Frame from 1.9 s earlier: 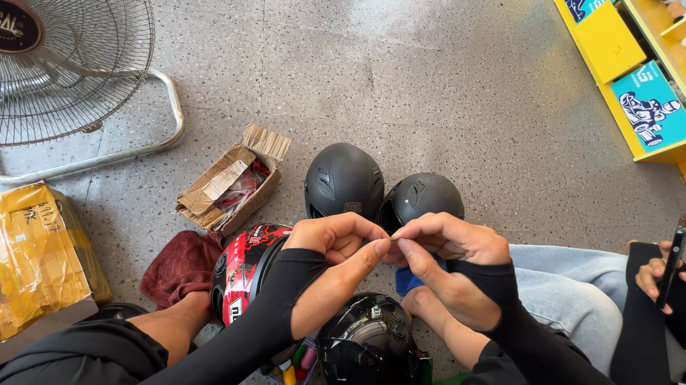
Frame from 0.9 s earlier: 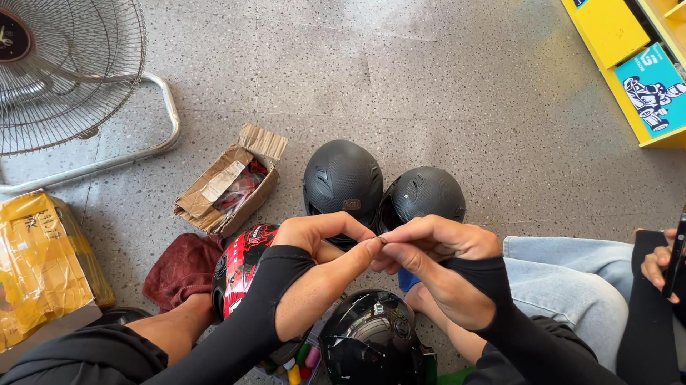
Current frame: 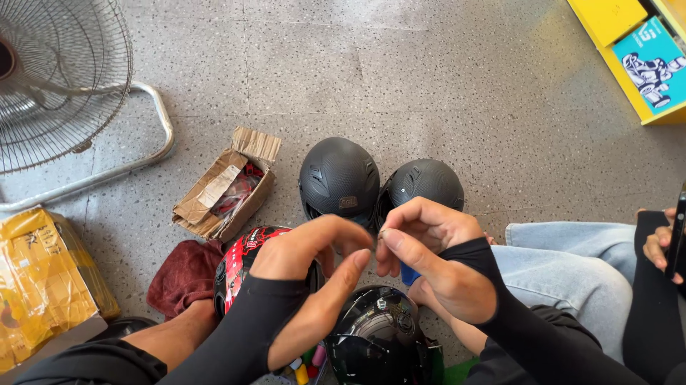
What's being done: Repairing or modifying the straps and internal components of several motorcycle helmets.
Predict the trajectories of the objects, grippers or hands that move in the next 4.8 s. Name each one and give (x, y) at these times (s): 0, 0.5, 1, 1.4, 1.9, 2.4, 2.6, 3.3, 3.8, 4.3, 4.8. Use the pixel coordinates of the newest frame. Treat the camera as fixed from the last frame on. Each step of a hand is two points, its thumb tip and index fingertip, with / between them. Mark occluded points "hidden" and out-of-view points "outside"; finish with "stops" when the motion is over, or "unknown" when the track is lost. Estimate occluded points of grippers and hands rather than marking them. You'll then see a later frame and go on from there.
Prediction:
sewing needle with black thread: (381, 232) (372, 235) (366, 239) (365, 236) (366, 235) (366, 234) (364, 233) (371, 238) (368, 229) (372, 235) (313, 195)
left hand: (365, 262)/(365, 254) (368, 250)/(372, 244) (356, 242)/(357, 250) (361, 244)/(360, 250) (360, 242)/(359, 244) (360, 242)/(360, 245) (360, 242)/(360, 245) (362, 242)/(364, 247) (364, 238)/(365, 241) (363, 236)/(366, 239) (304, 202)/(312, 204)
right hand: (394, 237)/(388, 237) (384, 239)/(380, 235) (380, 244)/(376, 244) (376, 243)/(372, 240) (384, 238)/(373, 237) (386, 243)/(363, 230) (382, 238)/(369, 236) (389, 235)/(380, 236) (381, 240)/(378, 235) (405, 220)/(405, 216) (350, 277)/(354, 271)

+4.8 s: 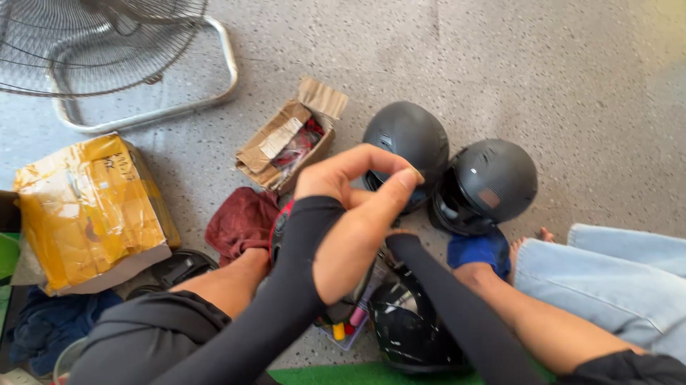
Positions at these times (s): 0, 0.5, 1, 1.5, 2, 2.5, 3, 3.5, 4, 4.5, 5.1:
sewing needle with black thread: (419, 174) (408, 175) (445, 196) (467, 195) (462, 204) (468, 214) (468, 216) (471, 223) (393, 119) (366, 74) (334, 20)
small black thread snips: (388, 259) (433, 244) (524, 215) (523, 217) (482, 227) (470, 223) (476, 229) (518, 212) hidden hidden hidden
red and black graphic helmet: (292, 237) (292, 237) (292, 237) (292, 237) (292, 237) (292, 237) (292, 237) (292, 237) (292, 237) (300, 234) (307, 231)
left hand: (410, 181)/(414, 184) (399, 178)/(405, 184) (431, 197)/(437, 199) (450, 201)/(453, 199) (447, 211)/(451, 212) (454, 217)/(456, 221) (456, 221)/(459, 225) (457, 226)/(458, 228) (379, 130)/(385, 130) (340, 101)/(354, 105) (321, 29)/(331, 33)
right hand: (387, 253)/(390, 247) (390, 265)/(393, 254) (514, 234)/(501, 204) (546, 222)/(487, 215) (506, 244)/(474, 222) (486, 252)/(456, 218) (480, 255)/(459, 215) (523, 241)/(484, 204) (415, 242)/(407, 236) (365, 211)/(363, 209) (347, 242)/(344, 230)

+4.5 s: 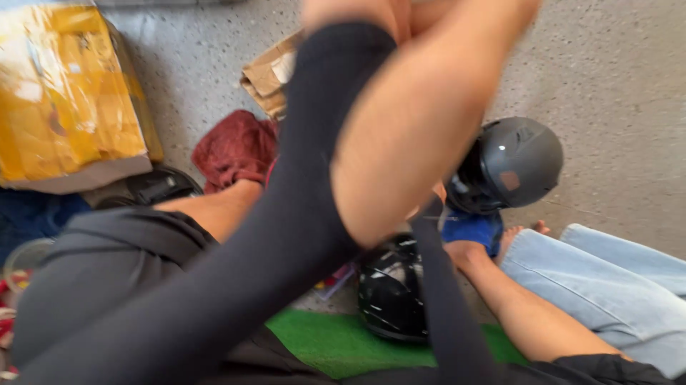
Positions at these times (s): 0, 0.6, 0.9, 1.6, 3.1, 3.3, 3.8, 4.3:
sewing needle with black thread: (577, 15) outside outside outside outside outside outside outside
red and black graphic helmet: (320, 201) (319, 189) (327, 214) (344, 239) (174, 78) stops
matte carbon-pattern helmet: (442, 132) (442, 132) (442, 132) (442, 132) (442, 132) (445, 131) (411, 139) (371, 187)
left hand: (476, 48)/(482, 59) outside outside outside outside outside outside outside
right hand: (384, 181)/(382, 178) (351, 206)/(351, 193) (361, 213)/(354, 209) (312, 226)/(345, 207) (386, 178)/(405, 163) (387, 182)/(405, 164) (466, 130)/(449, 131) (436, 185)/(422, 200)

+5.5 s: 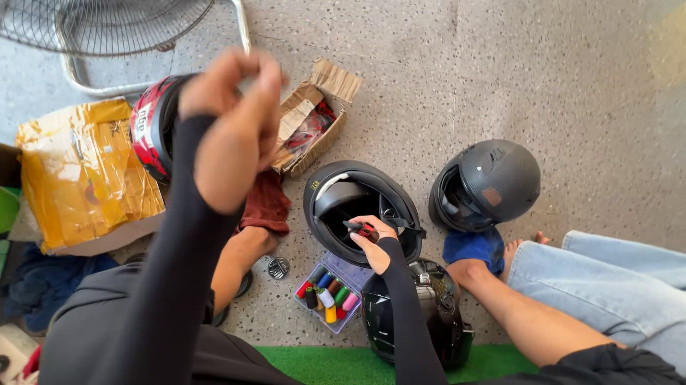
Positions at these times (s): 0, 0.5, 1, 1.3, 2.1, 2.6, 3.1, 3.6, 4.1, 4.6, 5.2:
small black thread snips: hidden hidden hidden hidden hidden hidden hidden hidden (405, 221) (386, 207) (390, 201)
matte carbon-pattern helmet: (360, 213) (407, 201) (372, 191) (371, 202) (368, 219) (345, 211) (352, 210) (353, 219) (367, 216) (375, 210) (375, 210)
left hand: (281, 78)/(284, 86) (361, 237)/(360, 222) (371, 226)/(368, 203) (350, 226)/(353, 226) (335, 227)/(331, 240) (303, 204)/(309, 211) (341, 212)/(338, 213) (359, 212)/(355, 222) (358, 221)/(360, 215) (301, 246)/(307, 238) (290, 286)/(290, 280)
right hand: (354, 235)/(352, 225) (391, 221)/(395, 206) (390, 217)/(384, 207) (373, 229)/(372, 221) (362, 238)/(359, 232) (418, 227)/(415, 219) (405, 226)/(402, 223) (436, 209)/(438, 197) (380, 217)/(382, 216) (384, 212)/(378, 218) (396, 207)/(388, 207)

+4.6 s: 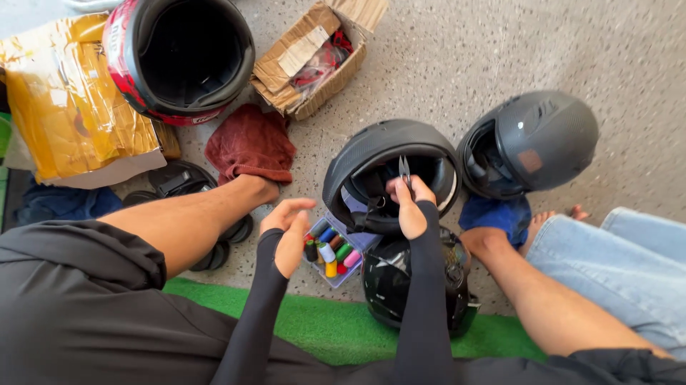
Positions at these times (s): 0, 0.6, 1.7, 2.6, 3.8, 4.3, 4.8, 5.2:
small black thread snips: (405, 175) (419, 172) (397, 182) (412, 199) (395, 195) (390, 188) (397, 184) (396, 185)
matte carbon-pattern helmet: (391, 176) (391, 176) (382, 191) (372, 188) stops
left hand: (304, 215)/(312, 206) (299, 250)/(300, 244) (357, 193)/(358, 189) (362, 194)/(352, 189) (366, 195)/(360, 190) (363, 189)/(363, 187) stops
right hand: (400, 183)/(393, 188) (415, 177)/(405, 178) (378, 187)/(381, 195) (385, 192)/(388, 179) (375, 181)/(375, 181) (370, 177)/(372, 174) stops

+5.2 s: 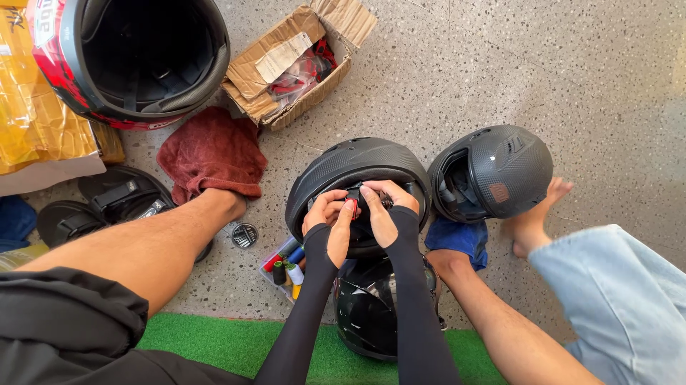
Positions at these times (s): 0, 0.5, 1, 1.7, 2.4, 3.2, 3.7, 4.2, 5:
small black thread snips: (386, 200) (379, 180) (375, 197) (370, 197) (366, 203) (364, 201) (361, 200) stops
right hand: (363, 188)/(364, 184) (385, 187)/(371, 185) (383, 201)/(380, 205) (376, 200)/(373, 201) (379, 202)/(369, 217) (376, 201)/(364, 213) (375, 207)/(363, 211) (375, 205)/(363, 214) (369, 202)/(364, 219)

